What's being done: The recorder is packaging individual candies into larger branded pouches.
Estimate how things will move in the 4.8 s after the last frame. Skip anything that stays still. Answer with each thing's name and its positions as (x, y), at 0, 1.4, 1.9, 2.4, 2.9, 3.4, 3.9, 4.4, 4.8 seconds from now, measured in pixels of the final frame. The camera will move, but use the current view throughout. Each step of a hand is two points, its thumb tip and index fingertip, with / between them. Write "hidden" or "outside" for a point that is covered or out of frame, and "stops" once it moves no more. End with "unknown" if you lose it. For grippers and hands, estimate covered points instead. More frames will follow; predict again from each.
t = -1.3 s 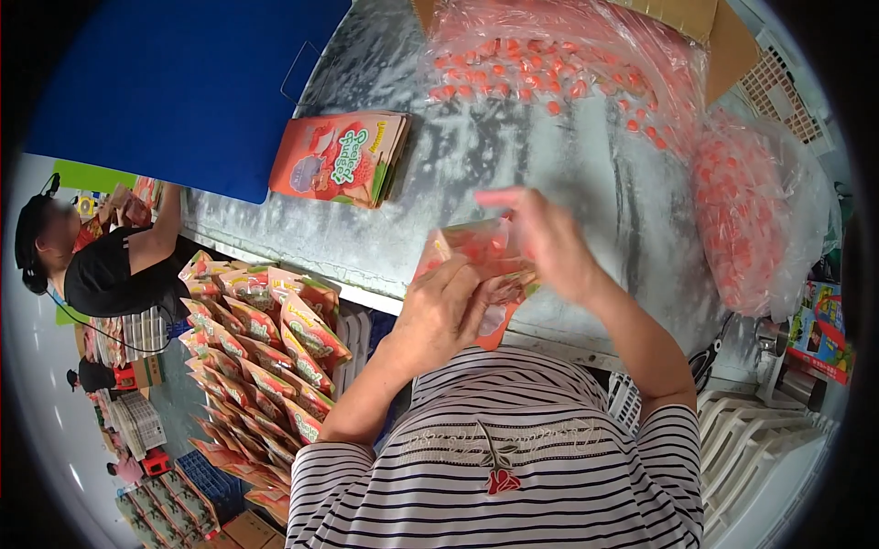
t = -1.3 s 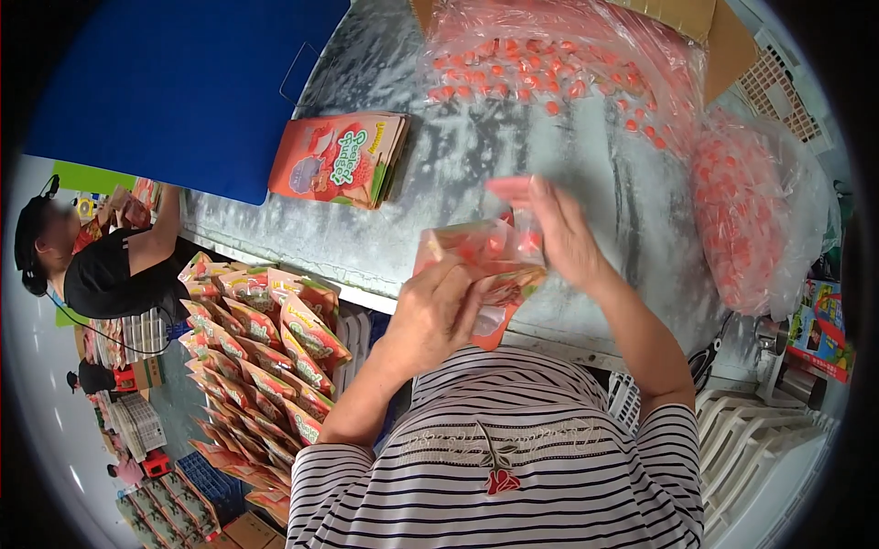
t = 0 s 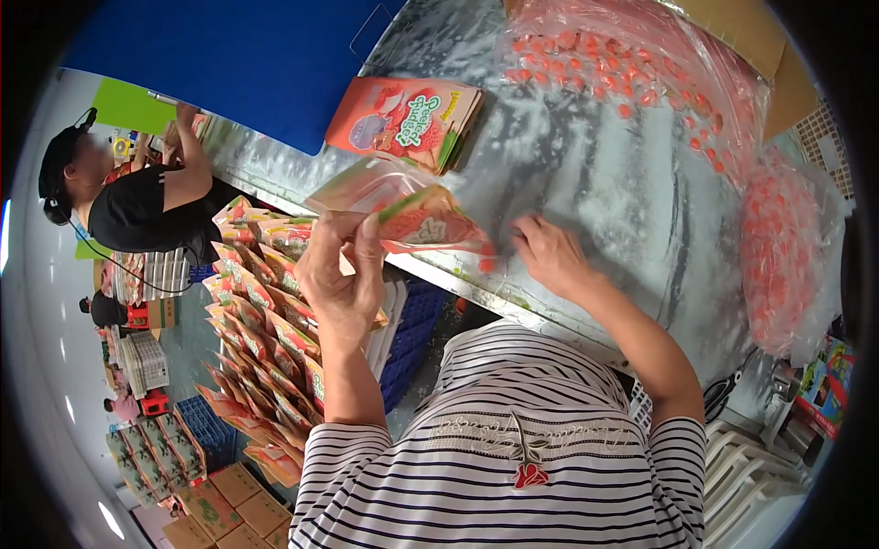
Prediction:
red and green branded candy pouch: (409, 217) (501, 242) (538, 316) (531, 435) (580, 387) (545, 362) (522, 331) (484, 347) (458, 370)
left hand: (369, 223)/(366, 225) (534, 288)/(533, 276) (548, 361)/(553, 355) (525, 418)/(561, 366) (549, 366)/(576, 316) (523, 336)/(546, 330) (479, 297)/(491, 301) (456, 328)/(456, 305) (432, 342)/(434, 324)
right hand: (516, 240)/(517, 230) (534, 209)/(545, 200) (558, 365)/(575, 343) (564, 458)/(573, 445) (590, 402)/(594, 365) (607, 280)/(655, 214) (584, 260)/(566, 245) (515, 267)/(509, 268) (500, 307)/(536, 310)

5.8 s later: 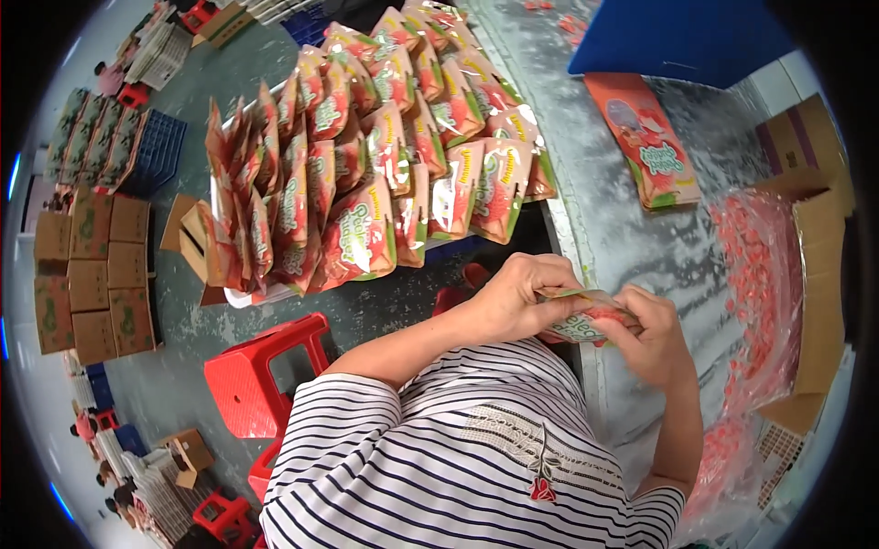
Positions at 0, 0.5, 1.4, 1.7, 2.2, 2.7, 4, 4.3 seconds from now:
red and green branded candy pouch: (582, 318) (539, 256) (347, 236) (370, 228) hidden hidden hidden hidden
red and green branded candy pouch: (646, 141) (646, 141) (646, 141) (646, 141) (646, 141) (641, 136) (627, 335) (630, 337)
red and green branded candy pouch: (357, 233) (337, 220) (308, 201) (315, 176) hidden hidden hidden hidden
left hand: (577, 308)/(582, 301) (400, 193)/(363, 152) (291, 205)/(286, 206) (331, 199)/(304, 162) (582, 224)/(593, 194) (632, 192)/(648, 183) (648, 311)/(640, 302) (626, 352)/(663, 360)
right hand: (599, 316)/(615, 321) (586, 277)/(579, 262) (389, 235)/(389, 232) (530, 263)/(520, 258) (619, 328)/(606, 318) (607, 325)/(598, 311) (643, 364)/(634, 369) (633, 354)/(627, 358)

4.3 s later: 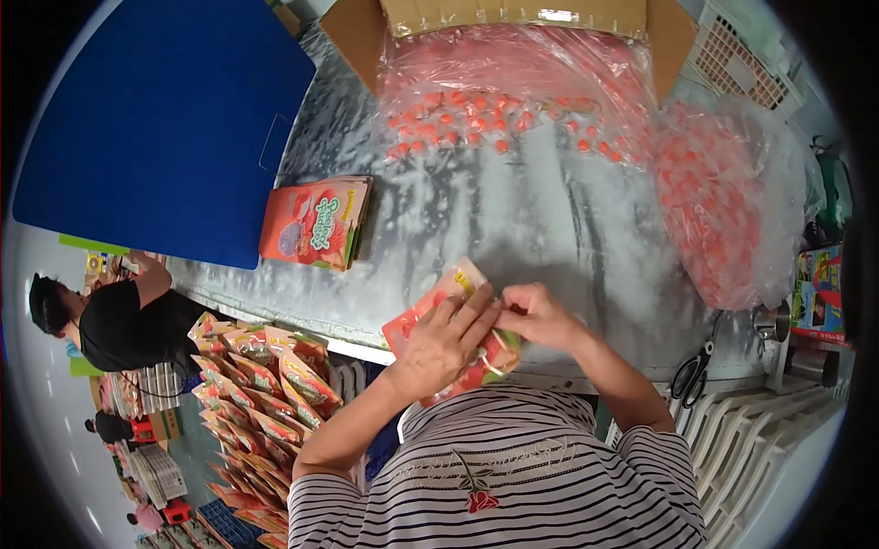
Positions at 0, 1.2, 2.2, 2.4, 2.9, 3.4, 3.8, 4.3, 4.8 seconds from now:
red and green branded candy pouch: (450, 334) (435, 360) (409, 351) (409, 356) (414, 355) stops
pile of wrapped red candies: (488, 124) (488, 124) (488, 124) (488, 124) (512, 146) (485, 158) (484, 176) (494, 179) (498, 175)
left hand: (470, 338)/(491, 301) (444, 406)/(452, 392) (419, 303)/(417, 297) (416, 308)/(414, 303) (423, 309)/(418, 302) (425, 308)/(418, 302) (431, 306)/(424, 300) (432, 296)/(425, 291) (436, 295)/(428, 292)
right hand: (489, 316)/(496, 320) (477, 341)/(482, 337) (617, 125)/(632, 119) (579, 117)/(585, 106) (522, 102)/(527, 99) (456, 126)/(468, 126) (451, 162)/(446, 132) (528, 223)/(526, 188) (494, 258)/(494, 217)

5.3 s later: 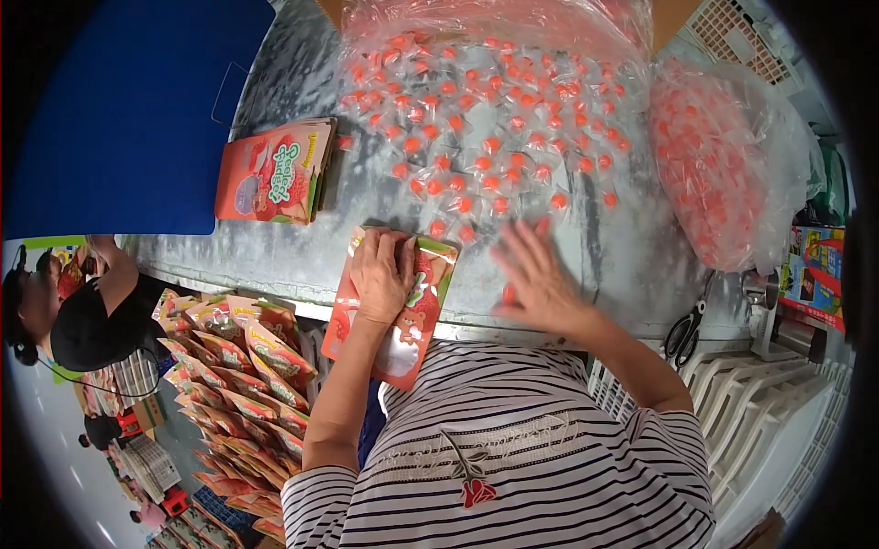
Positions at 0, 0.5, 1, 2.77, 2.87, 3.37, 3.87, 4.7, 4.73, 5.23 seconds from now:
red and green branded candy pouch: (391, 305) (391, 306) (390, 306) (386, 337) (380, 340) (393, 353) (405, 348) (422, 324) (420, 325) (402, 310)
handful of wrapped red candies: hidden hidden (524, 253) (524, 253) (524, 253) (524, 253) (503, 258) (496, 220) (494, 219) (464, 287)
left hand: (410, 241)/(401, 239) (409, 242)/(401, 240) (409, 241)/(399, 239) (419, 344)/(421, 324) (419, 354)/(421, 335) (411, 372)/(422, 355) (416, 350)/(421, 339) (430, 303)/(428, 297) (430, 303)/(427, 297) (434, 302)/(434, 293)
right hand: (497, 305)/(495, 248) (504, 257)/(497, 220) (551, 220)/(534, 201) (440, 359)/(427, 314) (438, 376)/(424, 320) (450, 378)/(429, 317) (489, 290)/(480, 243) (475, 219)/(482, 203) (475, 218)/(481, 201) (456, 280)/(456, 282)

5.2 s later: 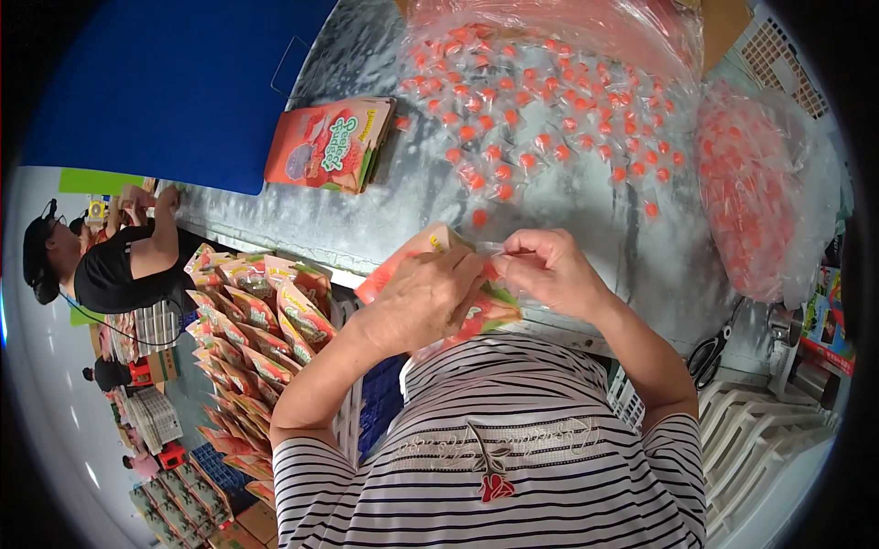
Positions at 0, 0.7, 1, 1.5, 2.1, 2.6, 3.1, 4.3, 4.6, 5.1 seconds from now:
red and green branded candy pouch: (439, 285) (472, 284) (450, 294) (453, 280) (438, 284) (431, 299) (434, 293) (441, 278) (445, 282) (453, 284)
handful of wrapped red candies: (505, 266) (536, 257) (522, 250) hidden hidden hidden hidden hidden hidden hidden
handful of wrapped red candies: hidden hidden hidden hidden (481, 178) (489, 185) (517, 231) (499, 264) hidden hidden
handful of wrapped red candies: hidden hidden hidden hidden hidden hidden hidden hidden (527, 189) (580, 246)
left hand: (471, 283)/(473, 273) (517, 317)/(529, 306) (510, 292)/(510, 287) (471, 264)/(470, 257) (476, 306)/(478, 297) (455, 318)/(455, 310) (457, 310)/(457, 302) (484, 297)/(485, 290) (464, 292)/(462, 284) (474, 300)/(473, 292)
right hand: (496, 264)/(496, 267) (509, 206)/(525, 241) (517, 195)/(497, 231) (544, 245)/(546, 246) (492, 292)/(488, 272) (466, 214)/(465, 160) (504, 243)/(497, 216) (514, 213)/(490, 215) (513, 224)/(501, 212) (561, 243)/(564, 232)

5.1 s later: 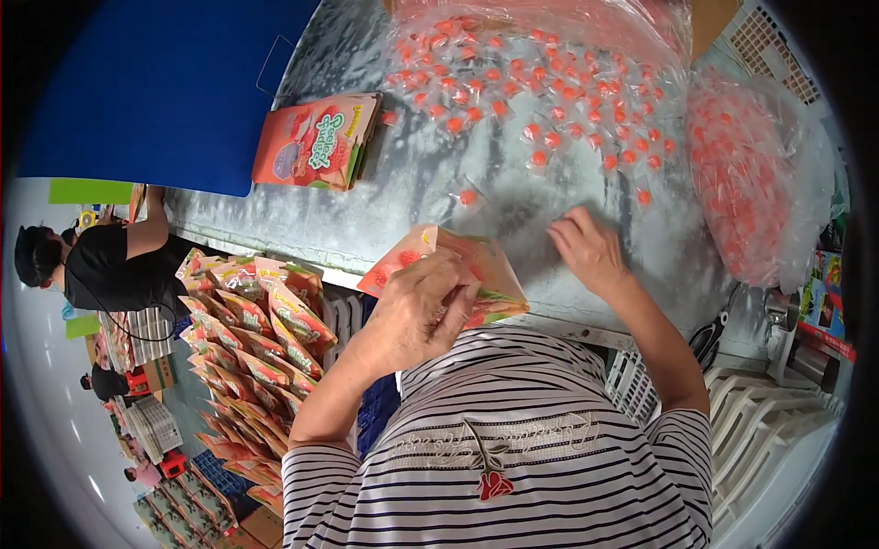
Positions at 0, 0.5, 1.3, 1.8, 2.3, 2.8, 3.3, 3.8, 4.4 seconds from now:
red and green branded candy pouch: (446, 277) (431, 272) (422, 282) (425, 283) (418, 294) (411, 276) (494, 227) (525, 204) (476, 224)
handful of wrapped red candies: (574, 236) (488, 262) hidden hidden hidden hidden hidden hidden hidden
handful of wrapped red candies: hidden hidden (477, 180) (480, 199) (490, 195) (509, 212) (536, 140) (540, 203) hidden
left hand: (469, 293)/(467, 284) (471, 288)/(470, 279) (441, 297)/(440, 291) (450, 298)/(447, 292) (431, 315)/(427, 308) (398, 301)/(397, 293) (500, 237)/(495, 226) (525, 242)/(526, 234) (525, 257)/(521, 235)
right hand: (554, 234)/(557, 222) (485, 284)/(479, 248) (489, 172)/(488, 140) (494, 178)/(483, 155) (510, 197)/(524, 147) (496, 218)/(496, 211) (528, 100)/(509, 105) (577, 90)/(544, 99) (554, 256)/(527, 210)

